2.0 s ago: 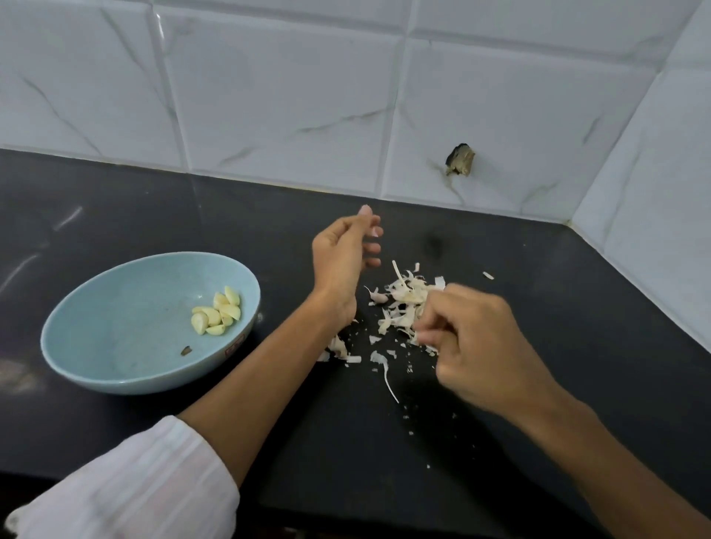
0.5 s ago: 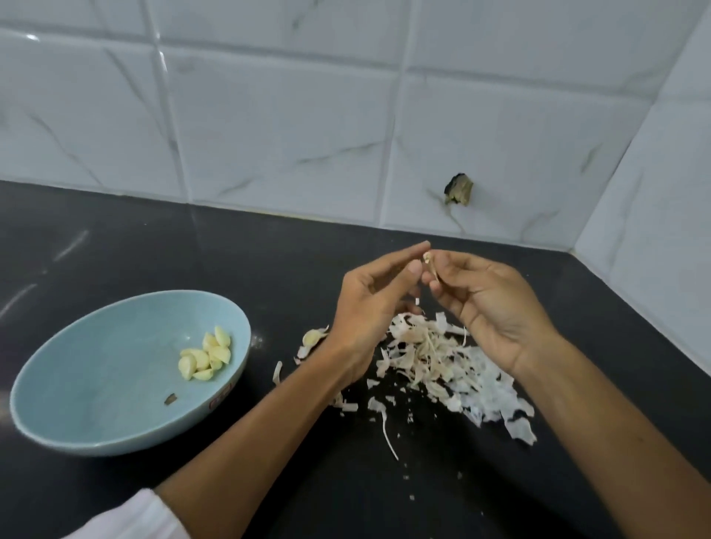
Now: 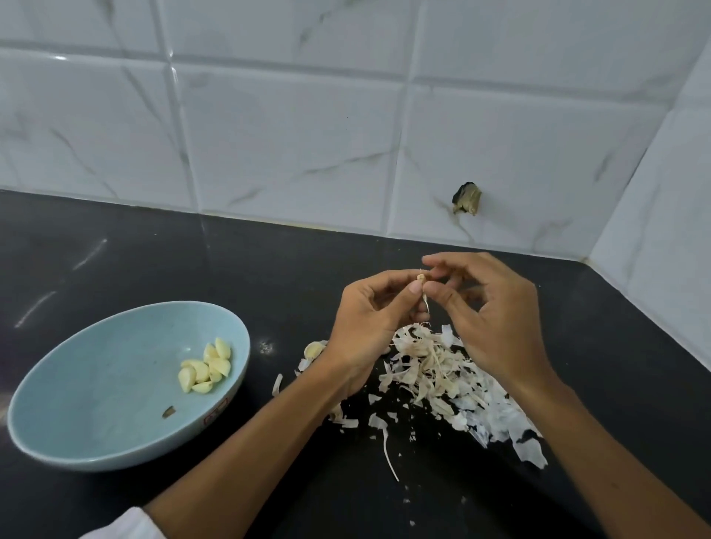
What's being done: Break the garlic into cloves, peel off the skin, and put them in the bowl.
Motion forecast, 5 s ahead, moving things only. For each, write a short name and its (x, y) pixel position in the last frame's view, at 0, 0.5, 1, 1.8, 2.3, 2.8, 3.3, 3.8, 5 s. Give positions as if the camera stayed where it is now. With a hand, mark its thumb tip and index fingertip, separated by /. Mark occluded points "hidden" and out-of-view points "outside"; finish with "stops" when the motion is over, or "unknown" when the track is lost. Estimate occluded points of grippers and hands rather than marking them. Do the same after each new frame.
small garlic clove: (422, 282) (431, 293) (412, 280) (419, 284) (400, 275) (416, 281) (425, 288) (430, 293) (388, 267)
left hand: (416, 286)/(426, 279) (425, 294)/(435, 289) (402, 277)/(416, 273) (413, 286)/(426, 279) (392, 271)/(396, 268) (416, 291)/(415, 281) (424, 303)/(424, 292) (434, 307)/(429, 294) (388, 268)/(391, 259)
right hand: (423, 283)/(424, 262) (441, 270)/(438, 275) (427, 289)/(424, 303) (426, 292)/(426, 277) (431, 307)/(420, 300) (450, 306)/(438, 299) (430, 283)/(430, 278) (431, 289)/(434, 289) (440, 302)/(440, 307)

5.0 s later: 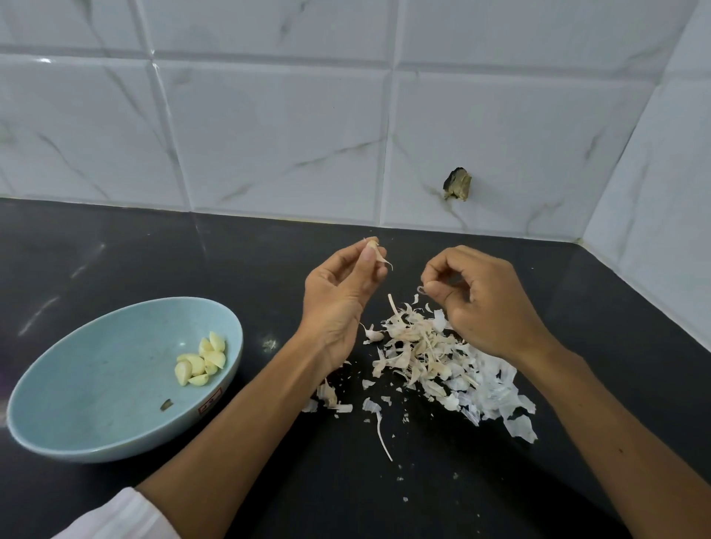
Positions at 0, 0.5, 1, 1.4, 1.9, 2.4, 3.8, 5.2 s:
small garlic clove: (377, 255) (402, 265) (413, 271) (423, 275) (406, 265) (374, 256) (414, 278) (376, 267)
left hand: (376, 256)/(379, 247) (398, 270)/(406, 259) (407, 277)/(417, 268) (419, 282)/(426, 272) (401, 273)/(410, 261) (373, 258)/(380, 244) (408, 282)/(410, 273) (379, 270)/(384, 260)
right hand: (429, 287)/(428, 291) (432, 274)/(424, 260) (420, 271)/(420, 264) (432, 271)/(429, 274) (436, 284)/(427, 285) (434, 292)/(429, 296) (431, 273)/(423, 279) (443, 284)/(428, 288)

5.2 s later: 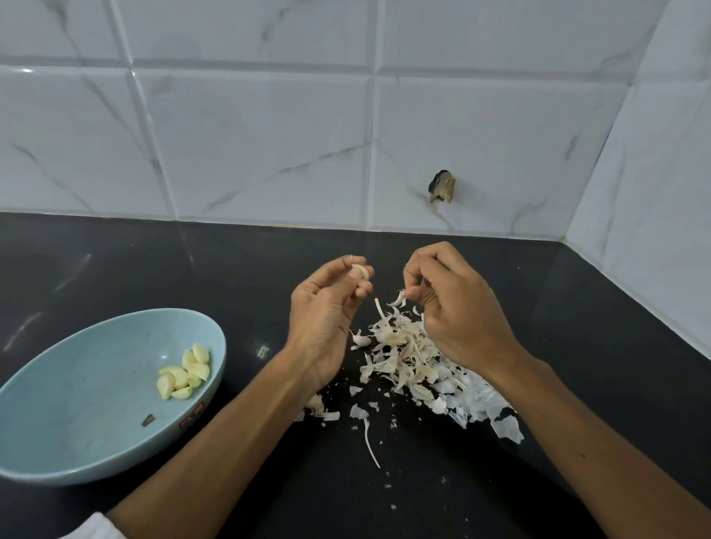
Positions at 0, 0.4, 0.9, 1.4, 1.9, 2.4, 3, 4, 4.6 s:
small garlic clove: (360, 272) (377, 272) (388, 283) (400, 289) (415, 283) (415, 287) (352, 298) (200, 357) (200, 357)
garlic clove with thin tail: (361, 340) (361, 340) (361, 340) (361, 340) (361, 340) (361, 340) (361, 340) (361, 340) (376, 269)
left hand: (363, 275)/(367, 265) (375, 275)/(376, 267) (379, 283)/(380, 279) (390, 286)/(392, 287) (403, 308)/(397, 307) (351, 323)/(397, 304) (274, 270)/(281, 275) (249, 279)/(256, 280) (367, 263)/(365, 253)
right hand: (428, 287)/(411, 292) (429, 275)/(424, 279) (449, 310)/(420, 315) (399, 298)/(398, 282) (414, 286)/(412, 278) (416, 288)/(413, 282) (354, 300)/(348, 293) (351, 321)/(347, 318) (373, 270)/(356, 258)

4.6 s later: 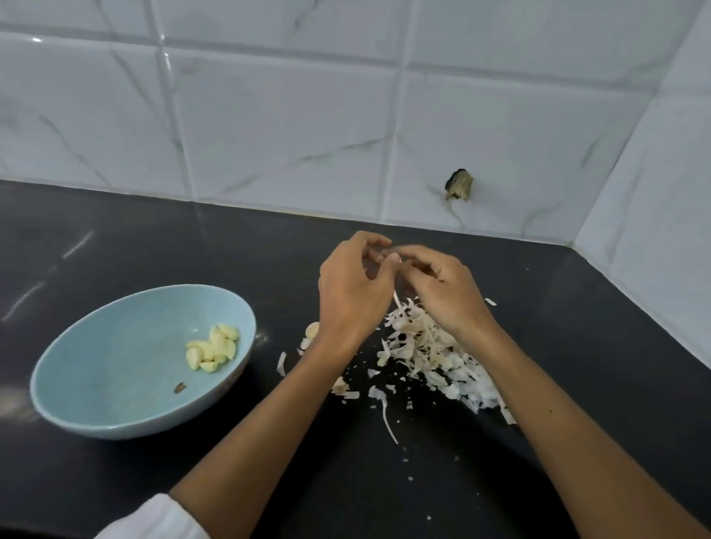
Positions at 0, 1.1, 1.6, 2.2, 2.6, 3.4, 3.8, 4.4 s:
garlic clove with thin tail: (398, 260) (399, 262) (406, 278) hidden hidden (423, 264) (424, 271) (423, 275)
left hand: (394, 253)/(392, 244) (394, 264)/(393, 264) (391, 264)/(401, 278) (379, 256)/(392, 266) (385, 256)/(396, 266) (412, 266)/(422, 255) (415, 270)/(427, 267) (421, 268)/(430, 273)
right hand: (398, 261)/(382, 248) (407, 269)/(403, 244) (408, 278)/(409, 274) (441, 410)/(428, 413) (444, 412)/(425, 420) (425, 270)/(416, 265) (427, 262)/(435, 258) (435, 261)/(434, 262)

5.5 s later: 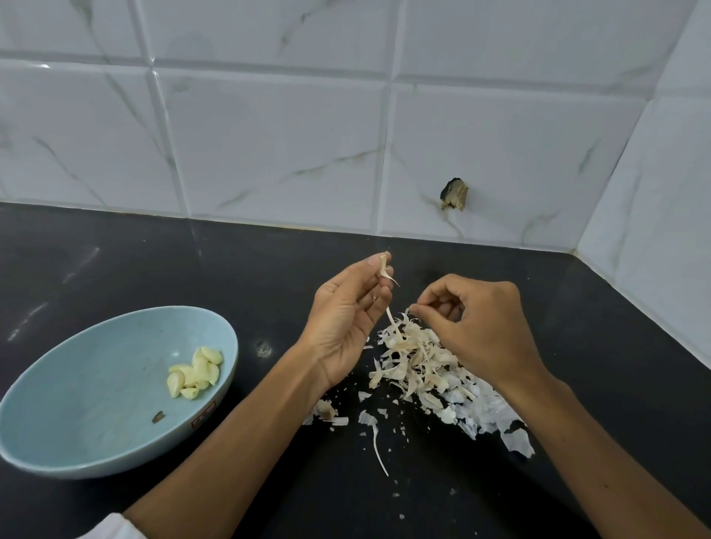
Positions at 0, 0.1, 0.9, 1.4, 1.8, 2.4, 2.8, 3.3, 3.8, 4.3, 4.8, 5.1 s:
garlic clove with thin tail: (384, 267) (388, 268) (419, 285) (424, 292) (402, 267) (412, 274) (418, 283) (425, 291) (419, 278) (383, 276) (395, 281) (403, 282)
left hand: (382, 261)/(392, 260) (385, 263)/(396, 260) (424, 300)/(412, 285) (428, 305)/(417, 287) (406, 278)/(399, 263) (410, 282)/(412, 269) (422, 298)/(418, 282) (432, 304)/(427, 284) (416, 285)/(418, 274) (380, 268)/(386, 265) (389, 276)/(397, 270) (401, 286)/(406, 275)
right hand: (411, 307)/(416, 304) (424, 304)/(414, 299) (425, 280)/(420, 282) (424, 285)/(424, 303) (412, 300)/(407, 310) (421, 271)/(420, 258) (424, 275)/(424, 276) (439, 286)/(428, 290) (435, 285)/(421, 293) (432, 311)/(419, 312) (448, 304)/(424, 298) (443, 290)/(431, 283)

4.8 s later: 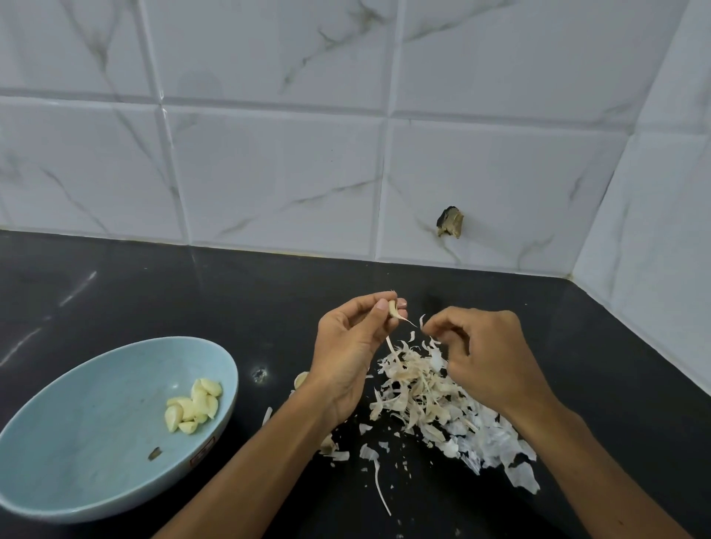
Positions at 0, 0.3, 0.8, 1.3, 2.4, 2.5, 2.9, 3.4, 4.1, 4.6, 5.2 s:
garlic clove with thin tail: (394, 310) (402, 311) (410, 320) (418, 327) (393, 306) (396, 307) (408, 314) (418, 319) (421, 320) (421, 333) (420, 327)
left hand: (388, 305)/(396, 299) (400, 315)/(405, 304) (408, 320)/(419, 318) (415, 327)/(422, 324) (390, 307)/(389, 297) (392, 309)/(393, 299) (407, 321)/(408, 305) (410, 314)/(416, 316) (413, 314)/(417, 316) (413, 317)/(418, 327) (411, 318)/(412, 335)
right hand: (447, 332)/(423, 327) (442, 319)/(430, 313) (420, 321)/(419, 313) (429, 314)/(428, 322) (437, 328)/(424, 327) (424, 320)/(432, 314) (436, 314)/(431, 293) (422, 319)/(426, 311) (428, 314)/(432, 316) (428, 322)/(428, 329) (442, 327)/(432, 327)

